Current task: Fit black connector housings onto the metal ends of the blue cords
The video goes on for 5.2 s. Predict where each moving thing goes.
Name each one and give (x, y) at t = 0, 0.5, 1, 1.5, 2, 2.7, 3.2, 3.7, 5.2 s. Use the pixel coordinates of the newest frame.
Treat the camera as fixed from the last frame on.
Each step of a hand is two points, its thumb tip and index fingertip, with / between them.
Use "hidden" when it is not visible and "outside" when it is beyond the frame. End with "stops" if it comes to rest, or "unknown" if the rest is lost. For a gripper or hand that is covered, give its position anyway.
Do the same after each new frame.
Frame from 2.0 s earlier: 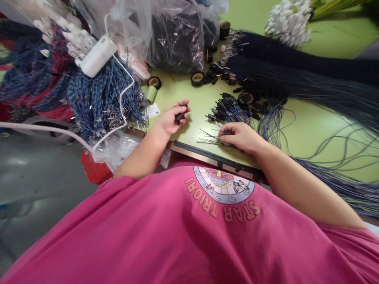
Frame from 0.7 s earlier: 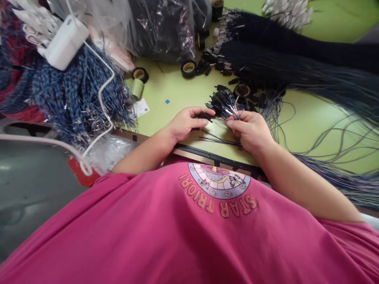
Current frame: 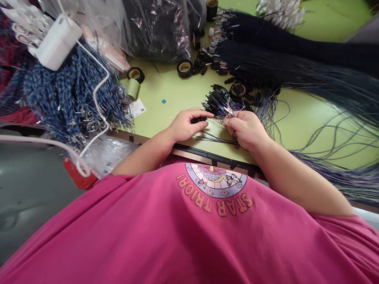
small bunch of blue cords with metal ends: (228, 116) (227, 115) (225, 116) (225, 117) (226, 117) (225, 113) (225, 120) (223, 123) (221, 119)
right hand: (223, 124)/(225, 126) (223, 123)/(225, 127) (221, 123)/(226, 127) (218, 122)/(220, 127) (221, 126)/(225, 129) (222, 118)/(222, 122) (219, 125)/(219, 129) (219, 127)/(217, 129) (221, 124)/(221, 129)

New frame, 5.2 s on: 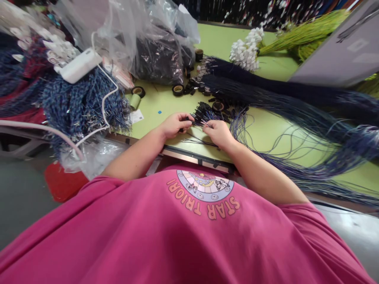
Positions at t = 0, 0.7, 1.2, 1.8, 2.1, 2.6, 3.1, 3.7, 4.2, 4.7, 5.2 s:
handful of black connector housings: (186, 121) (187, 123) (190, 124) (190, 111) (175, 117) (181, 127) (185, 126) (189, 125) (189, 126) (191, 125) (190, 122)
small bunch of blue cords with metal ends: (204, 125) (202, 125) (203, 126) (194, 139) (196, 137) (206, 123) (208, 122) (206, 123) (204, 128) (206, 124) (205, 124)
left hand: (193, 125)/(192, 121) (196, 129)/(196, 126) (198, 130)/(198, 127) (194, 116)/(197, 112) (186, 109)/(191, 105) (192, 122)/(195, 121) (191, 125)/(195, 123) (195, 129)/(198, 125) (198, 132)/(198, 129) (196, 130)/(198, 126) (194, 124)/(196, 121)
right hand: (204, 128)/(205, 133) (201, 129)/(202, 133) (201, 130)/(203, 135) (197, 140)/(195, 138) (198, 136)/(198, 137) (202, 126)/(203, 129) (204, 126)/(204, 128) (203, 128)/(202, 130) (200, 131)/(202, 134) (202, 129)/(201, 129) (205, 127)/(204, 132)

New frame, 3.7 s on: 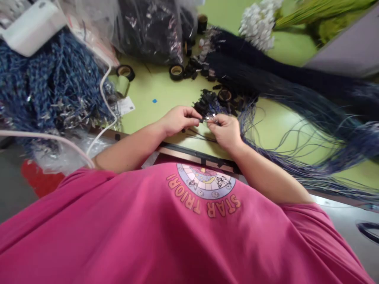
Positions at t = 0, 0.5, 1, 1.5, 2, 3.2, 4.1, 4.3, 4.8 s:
handful of black connector housings: (191, 121) (192, 122) (193, 120) (192, 116) (191, 119) (192, 119) (193, 117) (193, 118) (170, 108)
small bunch of blue cords with metal ends: (211, 119) (209, 125) (211, 119) (210, 120) (212, 120) (213, 119) (211, 121) (210, 120) (199, 131)
left hand: (198, 125)/(201, 121) (202, 130)/(202, 125) (199, 126)/(201, 121) (197, 119)/(198, 115) (199, 120)/(200, 117) (199, 124)/(201, 118) (201, 125)/(202, 120) (200, 123)/(202, 119) (175, 94)/(174, 97)
right hand: (207, 124)/(206, 126) (205, 128)/(207, 132) (206, 125)/(205, 125) (211, 124)/(209, 129) (210, 126)/(210, 127) (211, 124)/(212, 124) (208, 124)/(208, 128) (210, 122)/(209, 126) (200, 130)/(200, 133)

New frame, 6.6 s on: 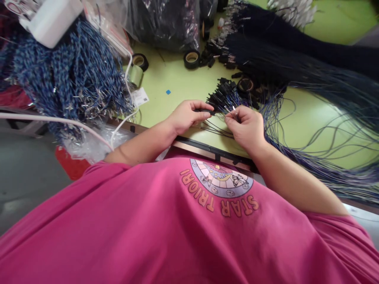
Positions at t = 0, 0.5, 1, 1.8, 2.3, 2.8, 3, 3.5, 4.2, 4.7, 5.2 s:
handful of black connector housings: (203, 111) (202, 110) (203, 118) (198, 124) (209, 113) (207, 114) (208, 113) (207, 111) (192, 90) (198, 117) (200, 116)
small bunch of blue cords with metal ends: (226, 114) (222, 118) (218, 121) (223, 121) (232, 115) (234, 117) (229, 119) (230, 115) (216, 123) (222, 122) (222, 120)
left hand: (211, 117)/(213, 110) (211, 117)/(212, 111) (213, 125)/(214, 119) (207, 131)/(209, 126) (215, 117)/(218, 112) (214, 117)/(217, 113) (215, 119)/(218, 115) (216, 116)/(217, 112) (199, 102)/(206, 94) (208, 112)/(212, 111) (211, 116)/(208, 113)
right hand: (227, 120)/(226, 122) (223, 122)/(222, 124) (218, 125)/(219, 128) (220, 123)/(217, 121) (229, 118)/(227, 119) (231, 119)/(231, 125) (228, 120)/(227, 126) (226, 120)/(226, 120) (218, 126)/(216, 125) (221, 123)/(222, 126) (219, 122)/(219, 125)

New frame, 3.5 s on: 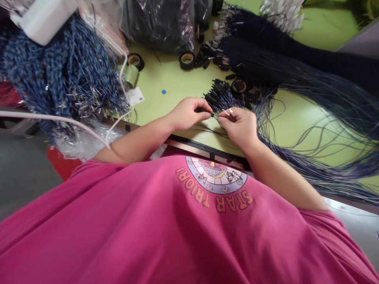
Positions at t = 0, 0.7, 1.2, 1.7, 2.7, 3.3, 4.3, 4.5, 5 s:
handful of black connector housings: (202, 110) (187, 90) (193, 116) (194, 115) (198, 115) (197, 119) (192, 124) (199, 116) (202, 113)
small bunch of blue cords with metal ends: (223, 114) (211, 123) (216, 121) (216, 120) (219, 120) (212, 123) (212, 124) (222, 119) (225, 117)
left hand: (210, 115)/(212, 112) (194, 102)/(201, 94) (202, 112)/(206, 111) (205, 115)/(203, 113) (202, 120)/(204, 115) (205, 124)/(207, 120) (199, 130)/(202, 127) (205, 121)/(207, 117) (207, 114)/(211, 112)
right hand: (220, 120)/(220, 119) (212, 125)/(210, 125) (215, 122)/(216, 125) (213, 121)/(213, 124) (216, 121)/(216, 125) (210, 124)/(212, 129) (212, 126)/(211, 125) (219, 122)/(218, 124) (224, 119)/(221, 123)

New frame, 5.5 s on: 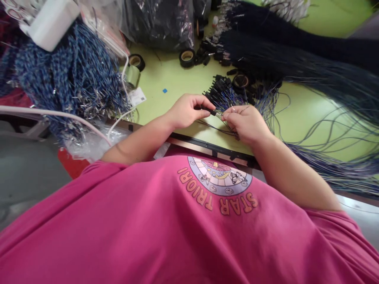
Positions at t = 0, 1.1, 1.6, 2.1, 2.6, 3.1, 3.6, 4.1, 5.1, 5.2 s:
handful of black connector housings: (203, 108) (203, 108) (205, 108) (207, 109) (202, 113) (197, 117) (199, 114) (202, 115) (201, 117) (201, 118)
small bunch of blue cords with metal ends: (224, 114) (224, 116) (220, 115) (221, 115) (210, 124) (210, 125) (211, 124) (214, 123) stops
left hand: (210, 115)/(213, 110) (211, 115)/(214, 111) (214, 117)/(217, 113) (216, 118)/(217, 114) (205, 95)/(208, 92) (204, 113)/(202, 116) (202, 117)/(206, 111) (205, 120)/(207, 114) (206, 121)/(209, 116) (206, 123)/(210, 119)
right hand: (224, 117)/(222, 121) (225, 119)/(223, 124) (220, 121)/(219, 124) (220, 118)/(220, 124) (216, 123)/(210, 119) (213, 121)/(215, 132) (212, 121)/(212, 130) (216, 122)/(213, 129) (216, 124)/(218, 128) (216, 125)/(218, 129)

